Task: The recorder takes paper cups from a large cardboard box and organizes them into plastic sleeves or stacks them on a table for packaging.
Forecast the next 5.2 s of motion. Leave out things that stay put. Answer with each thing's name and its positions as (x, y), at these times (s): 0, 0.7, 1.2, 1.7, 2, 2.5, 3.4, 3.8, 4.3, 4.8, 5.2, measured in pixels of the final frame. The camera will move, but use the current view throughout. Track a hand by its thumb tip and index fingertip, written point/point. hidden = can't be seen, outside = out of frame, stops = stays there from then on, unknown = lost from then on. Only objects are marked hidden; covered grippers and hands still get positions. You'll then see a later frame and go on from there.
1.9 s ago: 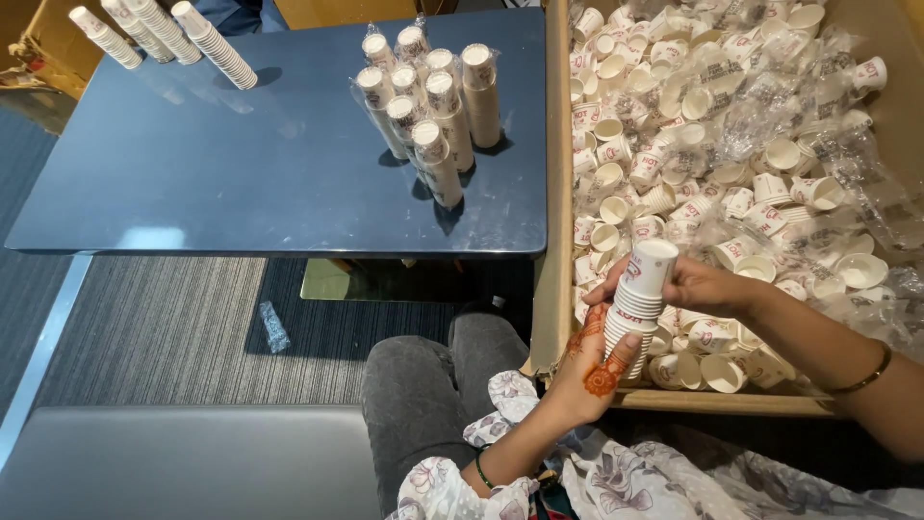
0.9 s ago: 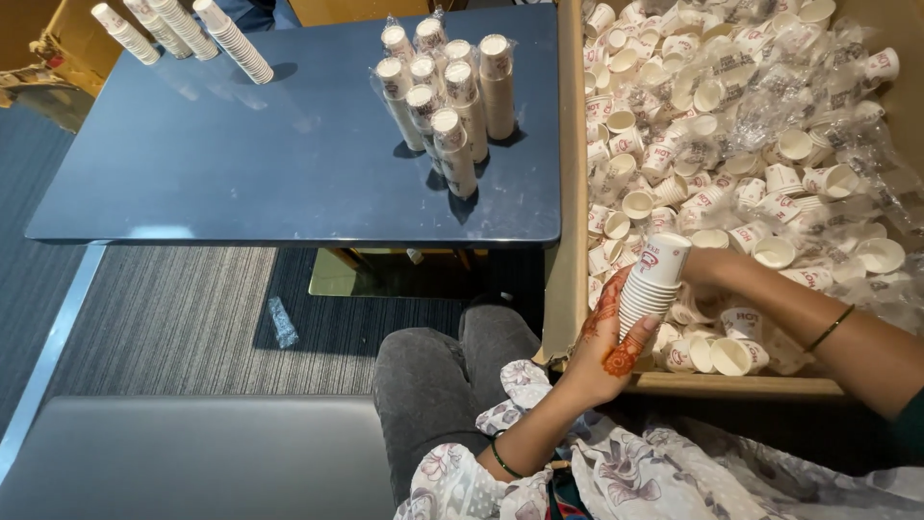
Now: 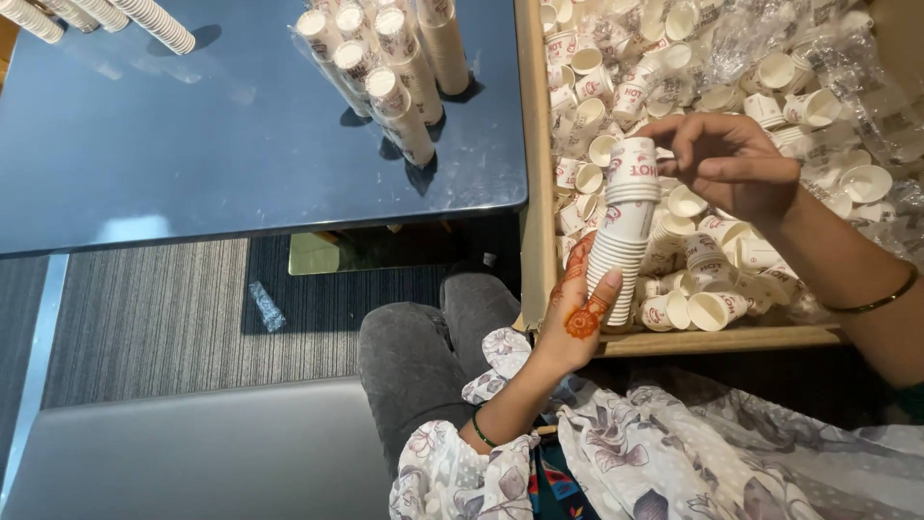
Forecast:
stack of paper cups: (621, 260) (632, 247) (635, 247) (631, 252) (642, 242) (516, 158) (485, 132) stops
clear plastic sleeve: hidden hidden hidden hidden hidden hidden (817, 45) (637, 199) (651, 272) (561, 224) (553, 189)
few nested paper cups: hidden hidden (656, 149) (690, 118) (667, 191) hidden hidden hidden hidden hidden hidden
left hand: (618, 271)/(606, 229) (627, 274)/(607, 211) (629, 280)/(613, 218) (626, 283)/(611, 218) (634, 286)/(611, 223) (543, 208)/(505, 168) (493, 183)/(454, 170) (557, 212)/(518, 157) (546, 230)/(538, 215) (481, 203)/(460, 202) (494, 184)/(492, 190)
right hand: (700, 175)/(695, 171) (676, 254)/(673, 235) (653, 178)/(654, 131) (701, 142)/(693, 95) (679, 212)/(652, 159) (755, 81)/(771, 48) (839, 45)/(839, 18) (672, 185)/(620, 125) (556, 223)/(530, 203) (552, 169)/(554, 135) (550, 151)/(536, 129)

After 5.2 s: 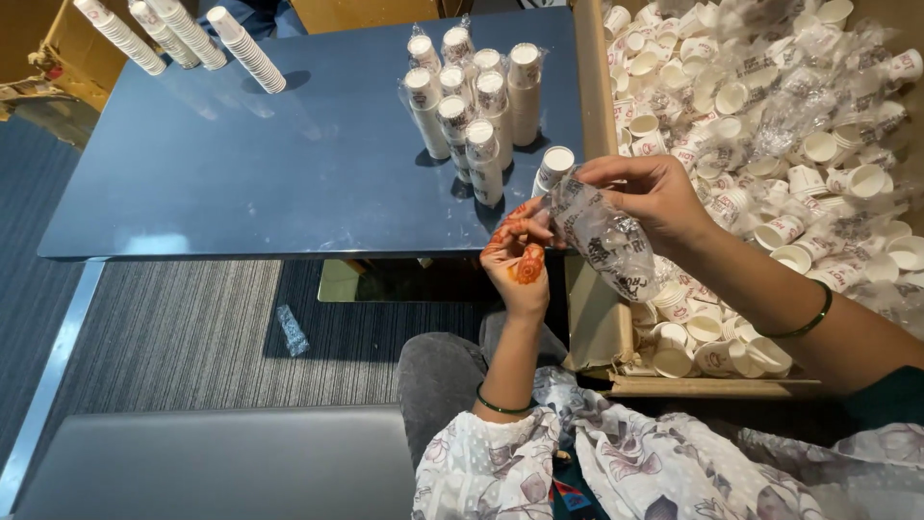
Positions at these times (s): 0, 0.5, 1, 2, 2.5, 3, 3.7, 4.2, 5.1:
stack of paper cups: (552, 173) (552, 173) (551, 181) (467, 330) (516, 399) (474, 433) (464, 429) (499, 441) (475, 458)
clear plastic sleeve: (601, 235) (562, 109) (559, 161) (472, 327) (520, 387) (482, 418) (473, 420) (504, 432) (482, 451)
left hand: (544, 226)/(542, 230) (549, 177)/(537, 148) (543, 207)/(528, 182) (489, 285)/(461, 266) (447, 325)/(438, 310) (424, 357)/(441, 336) (401, 356)/(435, 344) (461, 335)/(493, 366) (439, 349)/(452, 341)
right hand: (601, 201)/(591, 180) (585, 137)/(575, 131) (569, 163)/(564, 137) (484, 244)/(482, 253) (460, 300)/(450, 310) (462, 309)/(455, 305) (447, 318)/(442, 311) (451, 296)/(457, 297) (454, 326)/(438, 307)

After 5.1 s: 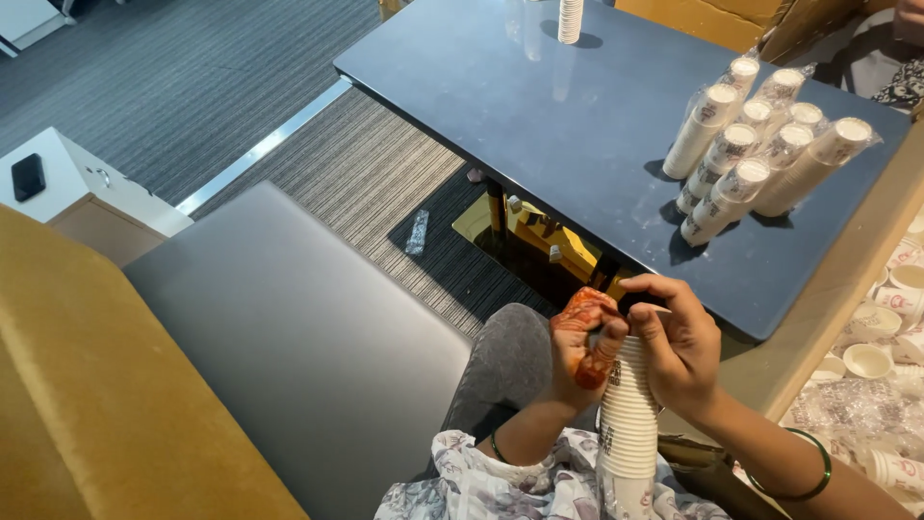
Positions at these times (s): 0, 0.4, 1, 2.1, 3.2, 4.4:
stack of paper cups: (628, 426) (619, 416) (574, 309) (815, 212) (779, 198) (779, 198)
clear plastic sleeve: (628, 426) (619, 416) (574, 312) (815, 212) (782, 195) (782, 195)
left hand: (620, 321)/(621, 324) (578, 300)/(596, 335) (506, 272)/(544, 283) (621, 290)/(632, 287) (865, 468)/(862, 441) (848, 443)/(840, 396)
right hand: (637, 313)/(630, 288) (636, 296)/(634, 273) (579, 345)/(574, 288) (787, 238)/(828, 222) (830, 452)/(811, 405) (822, 444)/(817, 413)

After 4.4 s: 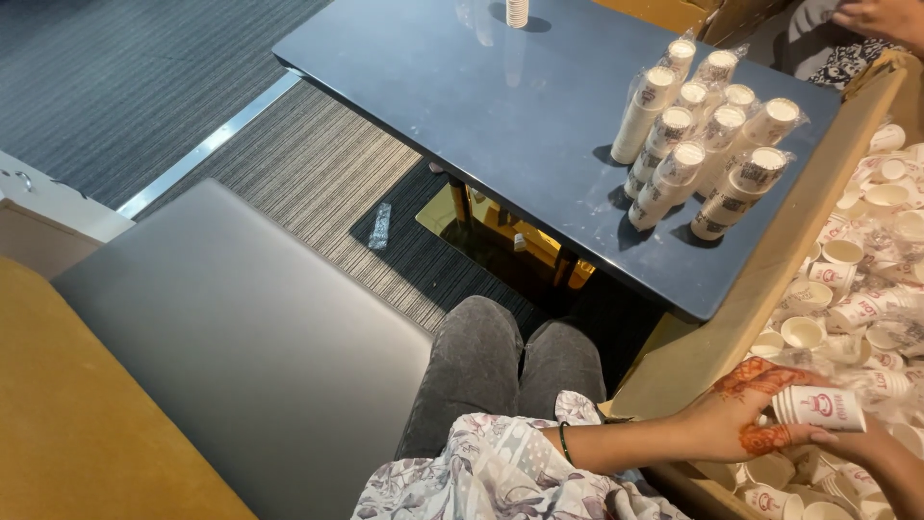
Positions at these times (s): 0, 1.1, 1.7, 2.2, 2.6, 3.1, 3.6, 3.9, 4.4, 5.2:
stack of paper cups: (816, 407) (825, 419) (804, 405) (817, 416) (820, 428) (820, 422) (815, 411) (823, 413) (828, 422) (828, 410)
few nested paper cups: hidden hidden hidden hidden hidden (840, 367) (891, 400) (848, 409) hidden hidden
left hand: (809, 437)/(801, 390) (819, 448)/(820, 405) (812, 431)/(799, 387) (821, 446)/(808, 407) (816, 453)/(811, 409) (818, 448)/(815, 411) (823, 443)/(805, 402) (818, 444)/(801, 394) (828, 450)/(807, 414) (837, 432)/(829, 394)
right hand: (786, 432)/(782, 402) (832, 379)/(808, 363) (872, 386)/(824, 378) (819, 413)/(793, 410) (834, 413)/(824, 399) (823, 382)/(842, 357) (876, 425)/(869, 373) (851, 435)/(850, 384) (791, 434)/(792, 416) (897, 414)/(879, 370)

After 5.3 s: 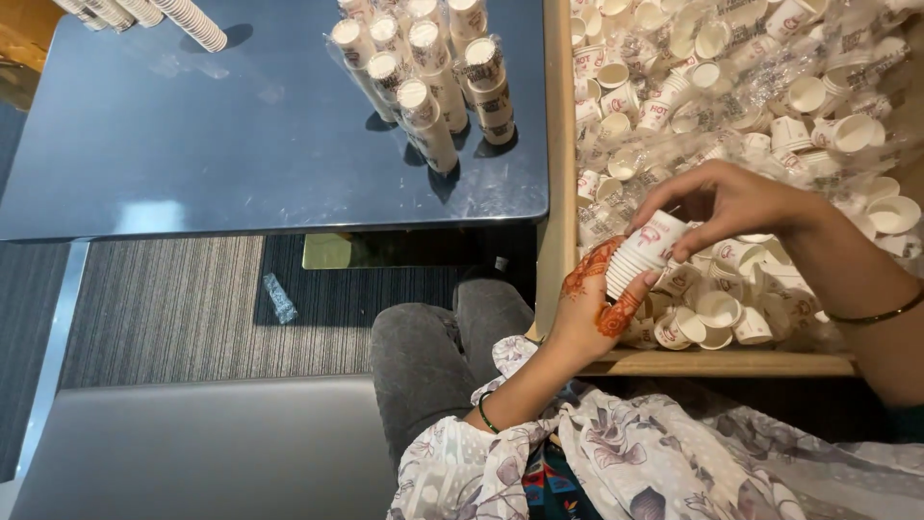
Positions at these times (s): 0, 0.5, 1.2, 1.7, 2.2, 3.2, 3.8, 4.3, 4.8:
stack of paper cups: (644, 254) (642, 258) (642, 268) (650, 253) (654, 258) (666, 257) (668, 265) (666, 244) (675, 250)
paper cup: hidden hidden hidden hidden hidden (718, 192) (704, 212) hidden hidden
left hand: (650, 275)/(633, 243) (654, 273)/(636, 241) (653, 274)/(633, 235) (654, 275)/(635, 225) (658, 281)/(642, 229) (660, 288)/(638, 225) (654, 288)/(632, 226) (647, 276)/(638, 219) (655, 281)/(651, 224)
right hand: (681, 247)/(645, 218) (672, 239)/(692, 212) (713, 232)/(689, 211) (702, 250)/(693, 243) (718, 177)/(679, 140) (722, 208)/(732, 180) (764, 206)/(749, 199) (756, 219)/(759, 198) (756, 209)/(749, 179)

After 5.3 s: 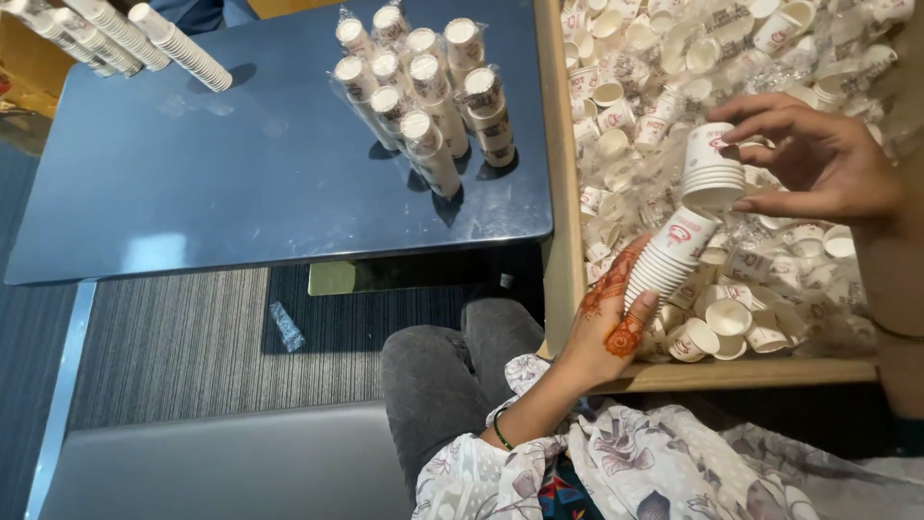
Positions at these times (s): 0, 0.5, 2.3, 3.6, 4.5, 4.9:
stack of paper cups: (667, 263) (664, 249) hidden (630, 231) (696, 260) (519, 196)
few nested paper cups: (713, 166) (684, 209) hidden hidden hidden hidden
right hand: (743, 204)/(729, 148) (744, 232)/(723, 191) (637, 197)/(604, 180) (633, 290)/(623, 270) (719, 245)/(661, 220) (689, 147)/(682, 132)

